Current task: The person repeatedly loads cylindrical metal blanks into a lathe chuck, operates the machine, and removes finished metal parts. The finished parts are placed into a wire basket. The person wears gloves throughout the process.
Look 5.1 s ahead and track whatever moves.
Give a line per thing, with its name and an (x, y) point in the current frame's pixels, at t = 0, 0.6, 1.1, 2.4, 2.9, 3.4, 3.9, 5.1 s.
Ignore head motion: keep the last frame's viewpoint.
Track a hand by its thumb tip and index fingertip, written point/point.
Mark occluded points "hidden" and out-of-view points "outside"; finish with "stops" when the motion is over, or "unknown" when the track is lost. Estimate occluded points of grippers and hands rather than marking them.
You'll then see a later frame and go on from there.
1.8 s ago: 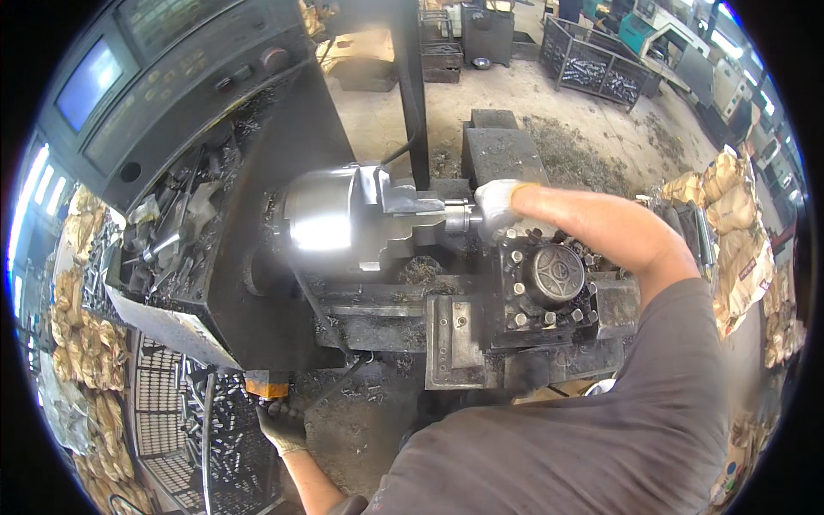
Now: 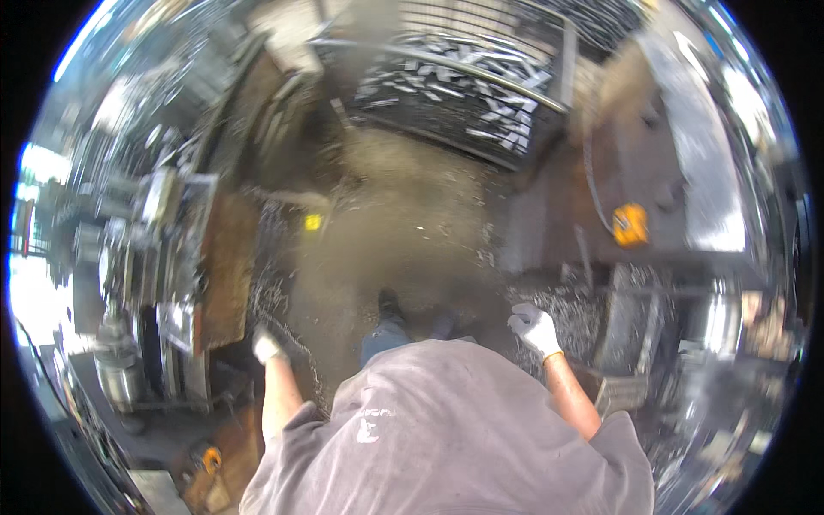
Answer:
flared steel tube: hidden hidden (122, 303) (122, 303) (127, 300) (88, 231) (150, 350) (152, 277)
split metal sleeve half: hidden hidden hidden hidden hidden (94, 226) (167, 347) (204, 361)
left hand: (265, 327)/(260, 329) (231, 456)/(237, 462) (238, 469)/(243, 460) (334, 404)/(340, 403) (120, 358)/(110, 368) (124, 359)/(109, 369) (157, 339)/(168, 330) (192, 384)/(188, 353)
right hand: (511, 319)/(515, 309) (441, 227)/(448, 224) (347, 188)/(353, 184) (114, 284)/(113, 283) (138, 292)/(143, 285) (110, 238)/(103, 222) (180, 335)/(159, 321) (97, 247)/(87, 243)

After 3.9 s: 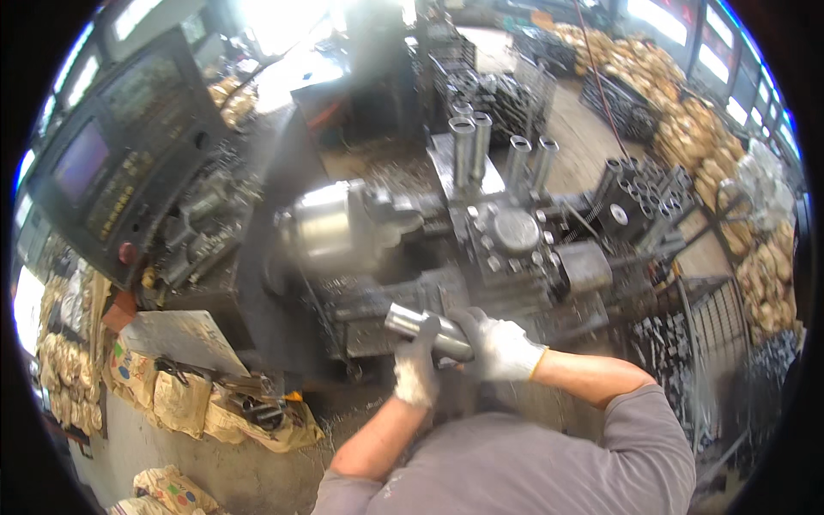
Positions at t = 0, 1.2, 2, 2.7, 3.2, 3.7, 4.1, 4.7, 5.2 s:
flared steel tube: (431, 332) (530, 318) stops
flared steel tube: (461, 152) (462, 155) (382, 361) (437, 332) (444, 201) (433, 223) (431, 219) (425, 213) (425, 213)
split metal sleeve half: (425, 335) (418, 377) (373, 368) (427, 332) (433, 205) hidden hidden hidden hidden
split metal sleeve half: (435, 327) (450, 325) (450, 325) (448, 317) (433, 187) hidden hidden hidden hidden
left hand: (433, 320)/(436, 317) (374, 360)/(412, 347) (355, 336)/(375, 335) (397, 313)/(427, 304) (432, 274)/(427, 264) (352, 416)/(352, 415) (277, 417)/(294, 417) (266, 412)/(272, 414) (167, 228)/(147, 209)
right hand: (462, 364)/(459, 319) (489, 161)/(483, 136) (439, 359)/(447, 350) (425, 359)/(435, 336) (466, 191)/(458, 181) (456, 238)/(444, 223) (450, 235)/(456, 225) (455, 205)/(453, 183) (585, 286)/(583, 269)

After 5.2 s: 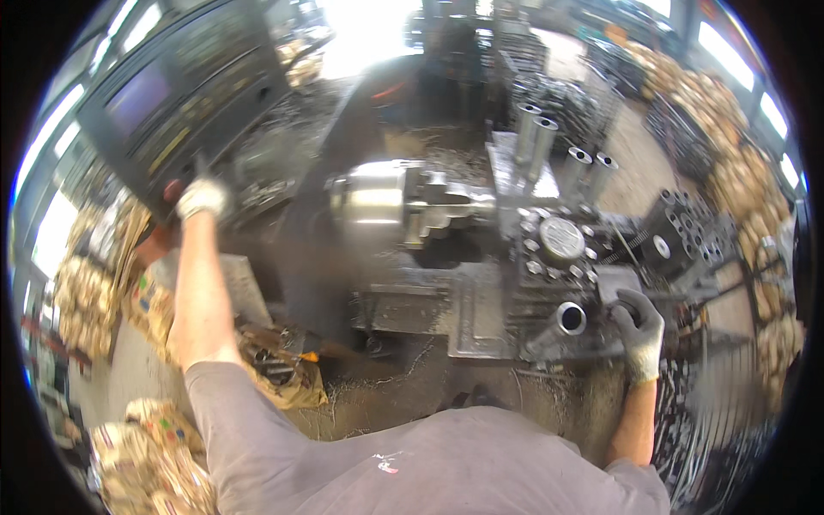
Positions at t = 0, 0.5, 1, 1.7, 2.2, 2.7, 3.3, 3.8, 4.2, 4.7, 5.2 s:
flared steel tube: (558, 328) (558, 328) (503, 385) outside outside hidden hidden hidden hidden hidden hidden
left hand: (228, 170)/(210, 149) (402, 409)/(397, 409) outside outside outside outside unknown
right hand: (620, 312)/(622, 295) (587, 346)/(588, 325) (496, 387)/(495, 377) outside outside unknown

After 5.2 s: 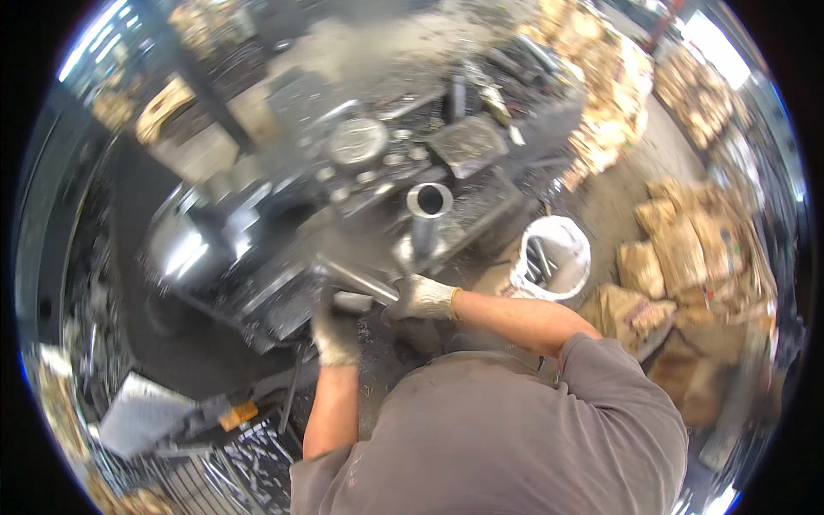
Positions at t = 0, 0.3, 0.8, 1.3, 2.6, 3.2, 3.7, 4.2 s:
flared steel tube: (360, 281) (556, 269) hidden hidden hidden hidden hidden hidden
flared steel tube: (426, 219) (426, 219) (414, 234) (303, 326) (285, 164) (261, 167) stops
split metal sleeve half: (352, 303) (329, 329) (377, 331) (300, 326) hidden hidden hidden hidden
split metal sleeve half: (338, 233) (364, 276) (364, 276) (335, 264) hidden hidden hidden hidden
left hand: (330, 283)/(339, 273) (302, 305)/(329, 291) (348, 300)/(380, 299) (260, 303)/(290, 290) (253, 435)/(264, 421) (248, 435)/(245, 439) (99, 213)/(69, 200) (280, 325)/(266, 316)
right hand: (393, 316)/(402, 300) (565, 301)/(565, 292) (414, 259)/(409, 231) (335, 275)/(345, 257) (317, 172)/(312, 158) (292, 138)/(287, 117) (421, 277)/(408, 259) (393, 333)/(384, 322)

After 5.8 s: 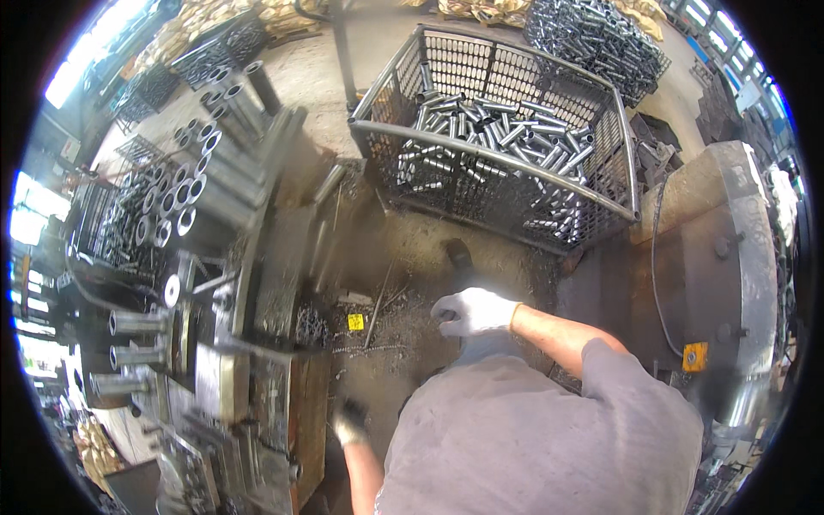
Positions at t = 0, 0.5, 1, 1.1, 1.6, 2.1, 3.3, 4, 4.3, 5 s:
flared steel tube: hidden hidden hidden (409, 140) (424, 115) (355, 230) (253, 506) outside stops
flared steel tube: hidden hidden hidden (420, 127) (447, 94) (382, 179) (122, 404) (120, 425) stops
left hand: (349, 393)/(352, 393) (360, 117)/(339, 109) (367, 112)/(359, 110) (367, 113)/(359, 111) (369, 114)/(355, 108) (393, 229)/(365, 212) (267, 488)/(256, 487) outside/(164, 513) outside outside
right hand: (443, 327)/(437, 314) (450, 137)/(448, 131) (414, 136)/(421, 141) (413, 140)/(420, 144) (446, 111)/(443, 117) (394, 208)/(384, 215) (139, 405)/(136, 401) (192, 472)/(191, 454) (120, 450)/(117, 441) (191, 464)/(190, 448)

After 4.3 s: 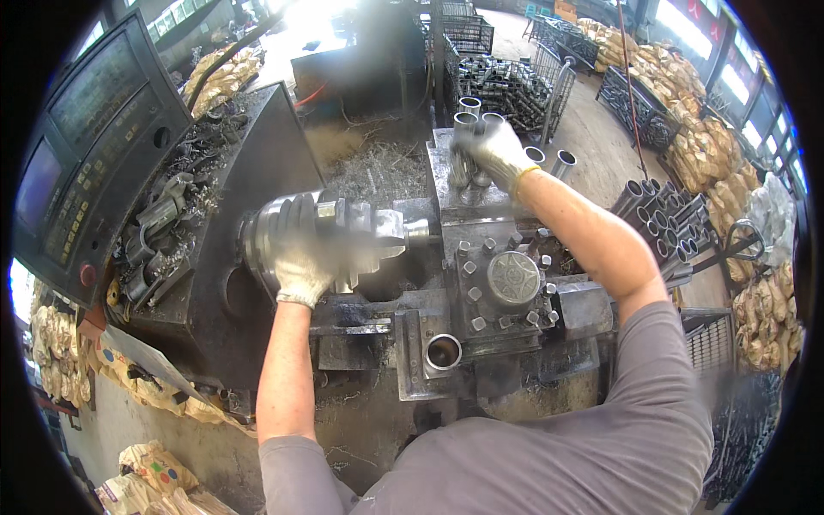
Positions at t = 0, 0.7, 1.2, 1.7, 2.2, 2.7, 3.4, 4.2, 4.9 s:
flared steel tube: (417, 232) (417, 233) (462, 189) (403, 398) (504, 394) (519, 380) stops
flared steel tube: (442, 353) (442, 353) (442, 353) (442, 353) (442, 353) (400, 341) (399, 365) (418, 231) (410, 224)
split metal sleeve half: hidden hidden (472, 193) (411, 394) (387, 409) (383, 340) (393, 359) hidden hidden
split metal sleeve half: hidden hidden (473, 172) (422, 387) (414, 379) (414, 379) (411, 354) hidden hidden
left hand: (317, 240)/(303, 194) (314, 243)/(302, 199) (336, 238)/(316, 196) (404, 374)/(407, 367) (375, 385)/(385, 371) (381, 327)/(372, 310) (345, 360)/(378, 333) (336, 366)/(339, 360) (243, 415)/(255, 423)
right hand: (444, 145)/(445, 138) (430, 252)/(433, 242) (500, 212)/(507, 183) (434, 423)/(444, 385) (477, 406)/(476, 381) (463, 419)/(462, 405) (388, 398)/(408, 372) (447, 249)/(435, 226) (416, 253)/(420, 237)

